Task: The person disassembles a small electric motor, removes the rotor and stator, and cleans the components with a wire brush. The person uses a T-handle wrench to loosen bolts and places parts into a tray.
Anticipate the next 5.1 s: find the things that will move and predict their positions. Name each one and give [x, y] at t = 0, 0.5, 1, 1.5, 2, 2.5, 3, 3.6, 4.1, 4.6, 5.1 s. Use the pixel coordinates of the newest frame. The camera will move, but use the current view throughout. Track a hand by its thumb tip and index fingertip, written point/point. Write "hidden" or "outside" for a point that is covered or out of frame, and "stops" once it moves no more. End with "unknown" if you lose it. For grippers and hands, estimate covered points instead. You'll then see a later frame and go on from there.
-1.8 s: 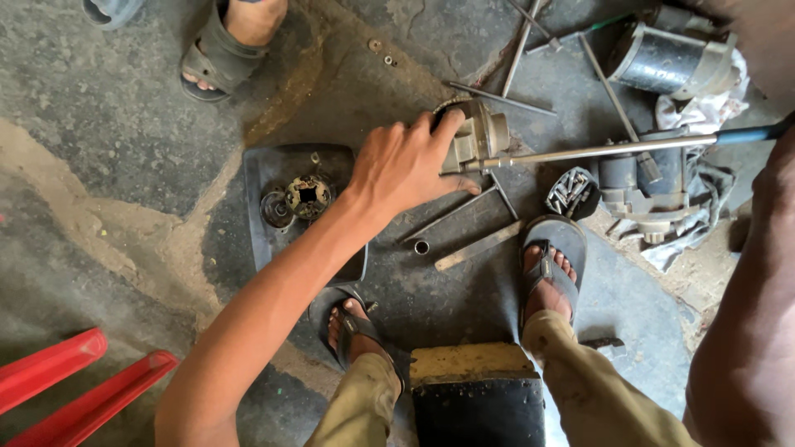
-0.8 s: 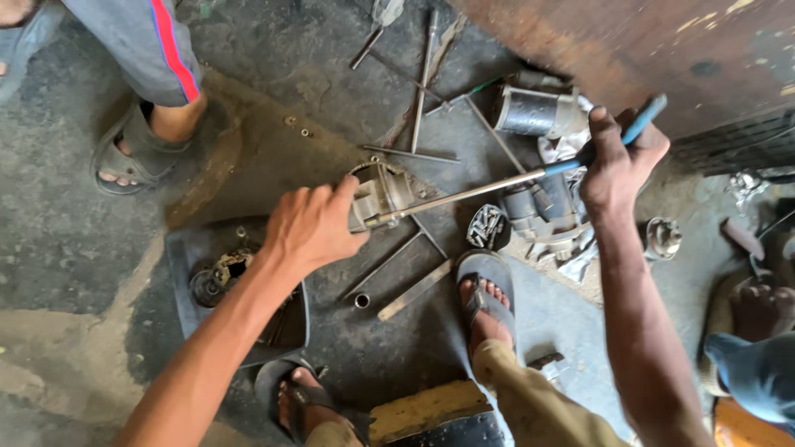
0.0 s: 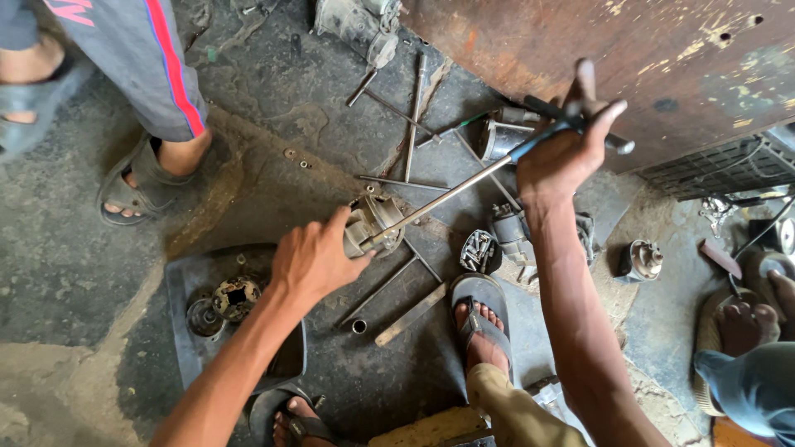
blue T-handle socket wrench: [484, 173] [473, 170] [470, 165] [466, 160] [461, 159] [467, 156] [464, 158] [461, 157] [458, 156] stops
right hand: [631, 118]/[585, 102] [593, 124]/[552, 109] [557, 101]/[537, 111] [533, 98]/[521, 109] [548, 92]/[523, 96] [542, 93]/[516, 107] [543, 108]/[510, 118] [542, 101]/[509, 107] [526, 94]/[509, 101] [535, 90]/[508, 102] [535, 86]/[509, 97]

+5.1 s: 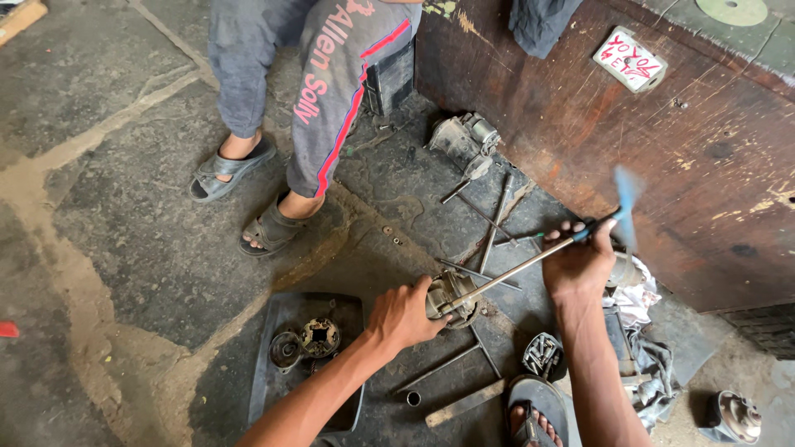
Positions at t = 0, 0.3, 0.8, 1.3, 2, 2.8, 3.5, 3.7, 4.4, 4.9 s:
blue T-handle socket wrench: [537, 258] [539, 262] [542, 258] [544, 255] [544, 257] [548, 259] [548, 277] [558, 297] [495, 308] [490, 301]
left hand: [446, 317]/[426, 287] [445, 317]/[425, 290] [445, 317]/[426, 290] [445, 319]/[425, 289] [445, 318]/[425, 288] [445, 318]/[424, 293] [448, 327]/[426, 287] [445, 326]/[436, 275] [441, 317]/[446, 297] [442, 315]/[444, 306]
right hand: [616, 218]/[591, 223] [618, 227]/[588, 231] [603, 220]/[587, 225] [618, 219]/[590, 224] [622, 215]/[593, 226] [616, 226]/[584, 227] [617, 232]/[602, 237] [590, 235]/[580, 242] [468, 294]/[473, 287] [466, 287]/[476, 290]

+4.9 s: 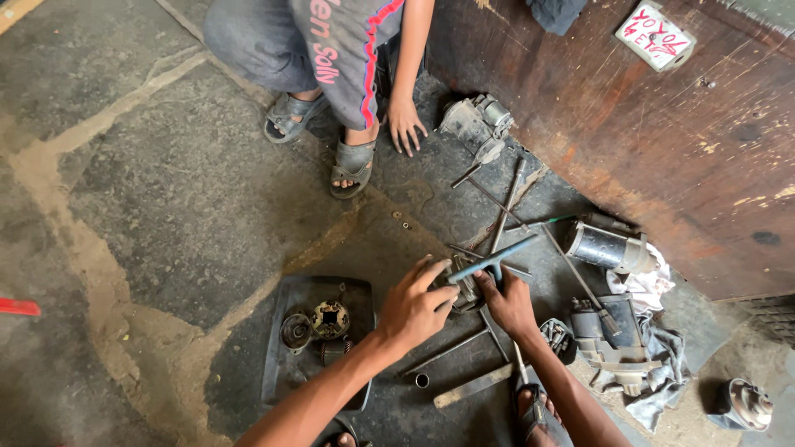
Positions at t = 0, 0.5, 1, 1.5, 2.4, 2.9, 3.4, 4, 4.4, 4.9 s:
blue T-handle socket wrench: [501, 286] [505, 286] [505, 287] [501, 286] [646, 299] [573, 267] [569, 262] [563, 249] [549, 237] [539, 240]
left hand: [453, 298]/[455, 289] [452, 269]/[444, 260] [345, 339]/[351, 334] [428, 313]/[415, 262] [454, 313]/[459, 260] [439, 306]/[449, 257] [438, 300]/[432, 252] [437, 298]/[431, 252] [446, 313]/[438, 252] [446, 299]/[426, 267]
right hand: [476, 271]/[486, 274] [481, 275]/[486, 275] [486, 276]/[493, 277] [480, 274]/[490, 271] [784, 286]/[701, 298] [705, 275]/[668, 301] [690, 268]/[655, 292] [685, 220]/[661, 246] [621, 206]/[596, 202] [611, 188]/[631, 204]

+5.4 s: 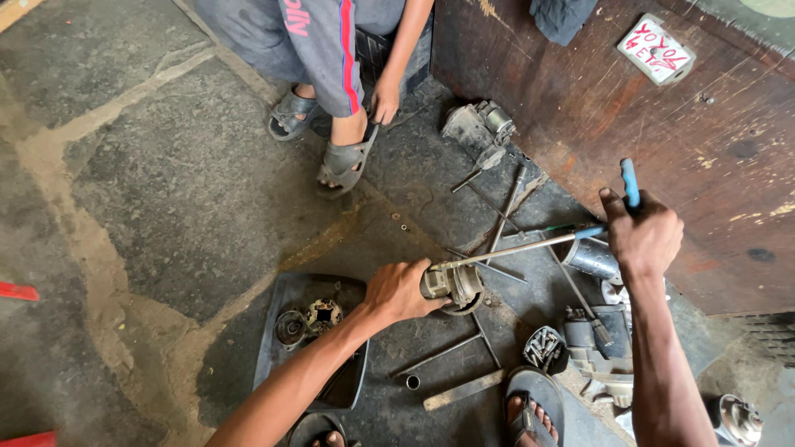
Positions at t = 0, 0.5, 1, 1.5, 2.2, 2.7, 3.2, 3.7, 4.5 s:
left hand: [443, 302]/[425, 268] [442, 304]/[424, 272] [441, 300]/[422, 269] [445, 300]/[427, 261] [446, 301]/[427, 269] [446, 301]/[427, 268] [447, 300]/[427, 268] [447, 299]/[427, 269] [434, 307]/[440, 286]
right hand: [608, 196]/[622, 208] [613, 203]/[620, 207] [612, 199]/[616, 208] [669, 196]/[637, 197] [615, 197]/[602, 203] [621, 194]/[599, 206] [621, 202]/[598, 215] [609, 215]/[590, 216] [621, 212]/[589, 214]

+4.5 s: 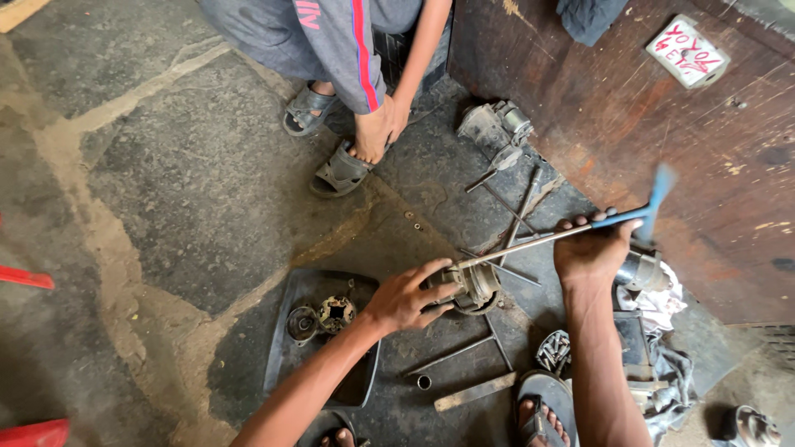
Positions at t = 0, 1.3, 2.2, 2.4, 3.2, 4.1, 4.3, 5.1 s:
left hand: [448, 307]/[455, 287] [456, 303]/[441, 286] [455, 303]/[440, 286] [455, 303]/[440, 287] [455, 303]/[439, 288] [453, 311]/[446, 291] [452, 312]/[443, 293] [453, 313]/[438, 293]
right hand: [643, 217]/[610, 219] [639, 207]/[609, 211] [621, 205]/[599, 206] [633, 219]/[597, 216] [628, 220]/[600, 219] [641, 206]/[607, 204] [623, 204]/[612, 204] [623, 209]/[619, 202]

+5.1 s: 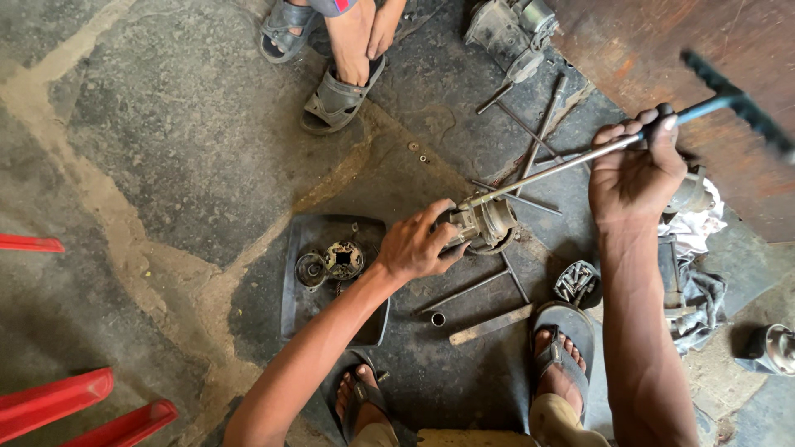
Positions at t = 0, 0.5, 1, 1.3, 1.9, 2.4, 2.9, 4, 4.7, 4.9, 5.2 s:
blue T-handle socket wrench: [602, 150] [596, 157] [599, 160] [593, 154] [598, 155] [623, 189] [599, 217] [483, 278] stops
grey metal motor end housing: [483, 225] [483, 226] [484, 224] [483, 225] [483, 225] [481, 224] [484, 223] [492, 217] [490, 228] [500, 209] [495, 225]
left hand: [466, 246]/[448, 228] [466, 247]/[449, 228] [467, 246]/[448, 229] [466, 248]/[447, 231] [466, 247]/[448, 229] [465, 248]/[448, 229] [467, 246]/[453, 230] [481, 229]/[467, 212] [475, 232]/[476, 221] [480, 223]/[480, 199] [483, 223]/[484, 199]
right hand: [671, 114]/[666, 106] [685, 129]/[650, 135] [683, 138]/[644, 132] [687, 135]/[646, 135] [676, 132]/[649, 136] [701, 153]/[675, 159] [658, 196]/[641, 200] [499, 199]/[480, 191] [410, 203]/[396, 189] [364, 228]/[352, 206] [389, 229]/[381, 210]

